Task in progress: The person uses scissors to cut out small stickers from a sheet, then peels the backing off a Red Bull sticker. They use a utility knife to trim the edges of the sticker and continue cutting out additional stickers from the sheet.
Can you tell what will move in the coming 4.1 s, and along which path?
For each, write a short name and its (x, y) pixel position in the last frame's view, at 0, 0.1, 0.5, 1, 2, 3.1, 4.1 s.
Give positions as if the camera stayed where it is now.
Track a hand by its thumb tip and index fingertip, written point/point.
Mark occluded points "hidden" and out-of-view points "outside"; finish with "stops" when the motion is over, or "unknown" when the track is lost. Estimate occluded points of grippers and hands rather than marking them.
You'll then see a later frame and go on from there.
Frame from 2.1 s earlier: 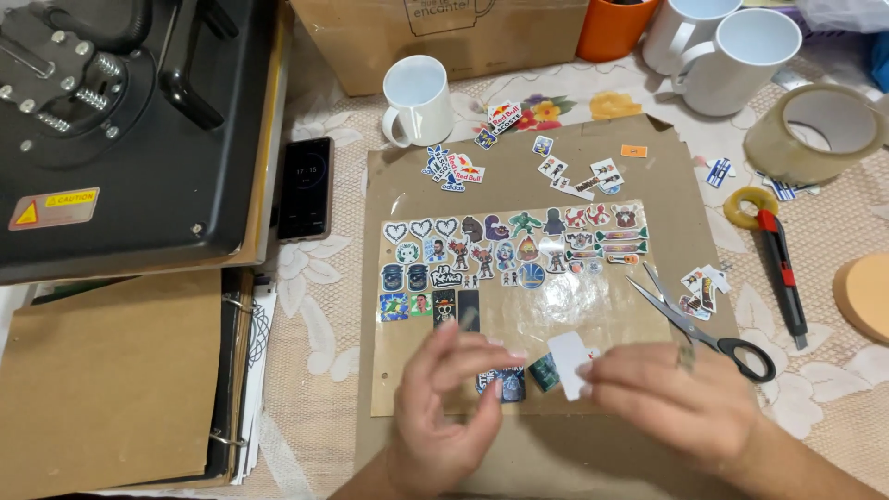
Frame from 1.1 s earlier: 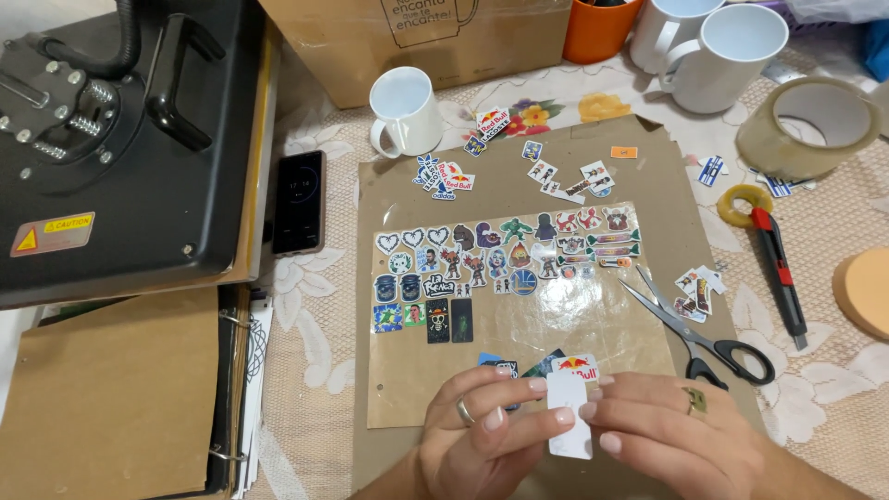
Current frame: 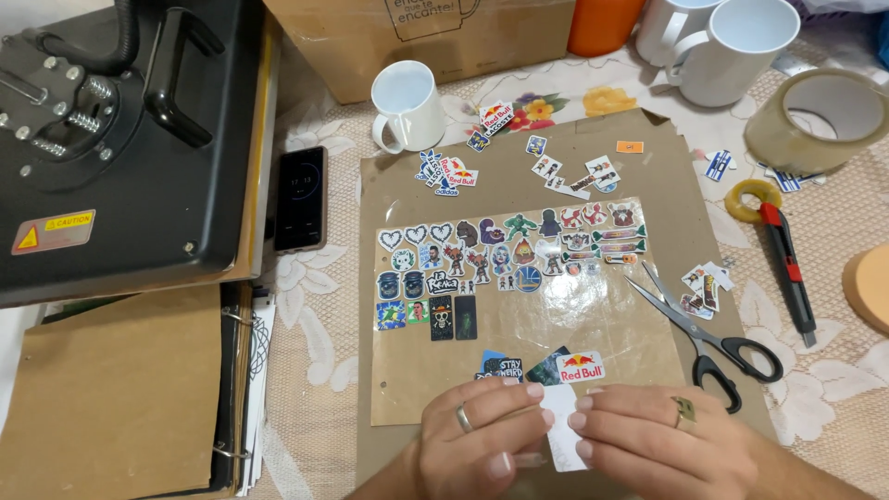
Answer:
white rectangular sticker: (563, 428) (565, 432) (573, 431) (566, 429) (572, 346) stops
left hand: (519, 457)/(531, 430) (515, 471)/(542, 428) (510, 484)/(547, 429) (521, 481)/(553, 429) (538, 376)/(549, 371) (456, 342)/(456, 322) (551, 344)/(532, 288)
right hand: (613, 478)/(583, 448) (611, 480)/(583, 445) (599, 446)/(571, 425) (603, 449)/(591, 443) (582, 393)/(580, 379) (704, 181)/(711, 193) (622, 269)/(608, 265)

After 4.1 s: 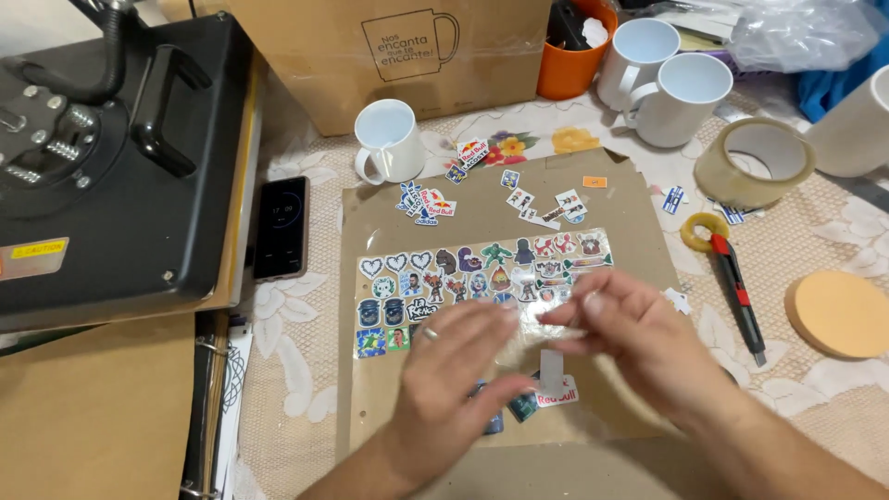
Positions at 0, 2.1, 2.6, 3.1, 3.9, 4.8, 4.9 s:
strip of clear tape: (542, 331) (380, 181) (375, 177) (375, 174) (385, 165) (518, 292) (542, 292)
left hand: (528, 378)/(509, 325) (380, 176)/(382, 181) (375, 177)/(376, 177) (371, 172)/(371, 174) (369, 176)/(369, 181) (474, 288)/(461, 294) (420, 270)/(416, 279)

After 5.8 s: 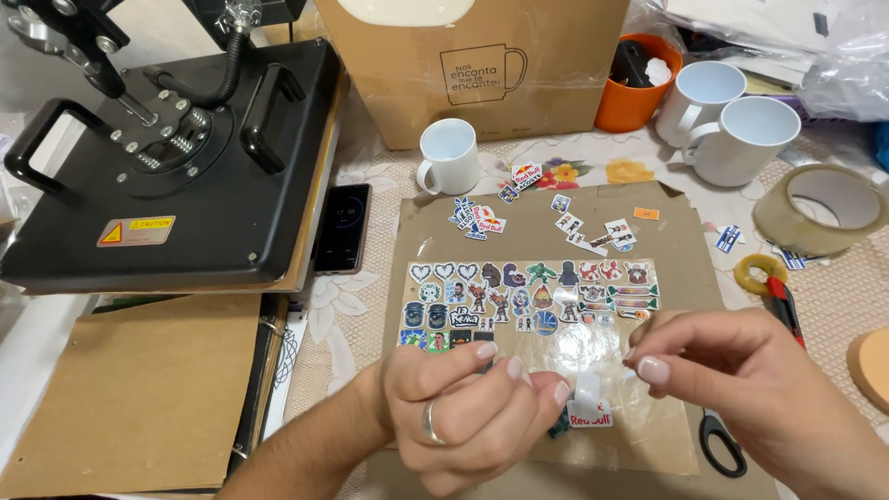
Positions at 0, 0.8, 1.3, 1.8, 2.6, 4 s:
strip of clear tape: (600, 364) (619, 376) (623, 384) (636, 402) (638, 426) (604, 404)
left hand: (560, 385)/(559, 391) (580, 383)/(579, 336) (590, 381)/(609, 349) (586, 395)/(609, 383) (598, 426)/(610, 401) (589, 398)/(589, 394)
right hand: (642, 368)/(640, 385) (653, 406)/(658, 371) (656, 400)/(658, 380) (686, 412)/(669, 387) (669, 444)/(684, 422) (726, 459)/(718, 400)

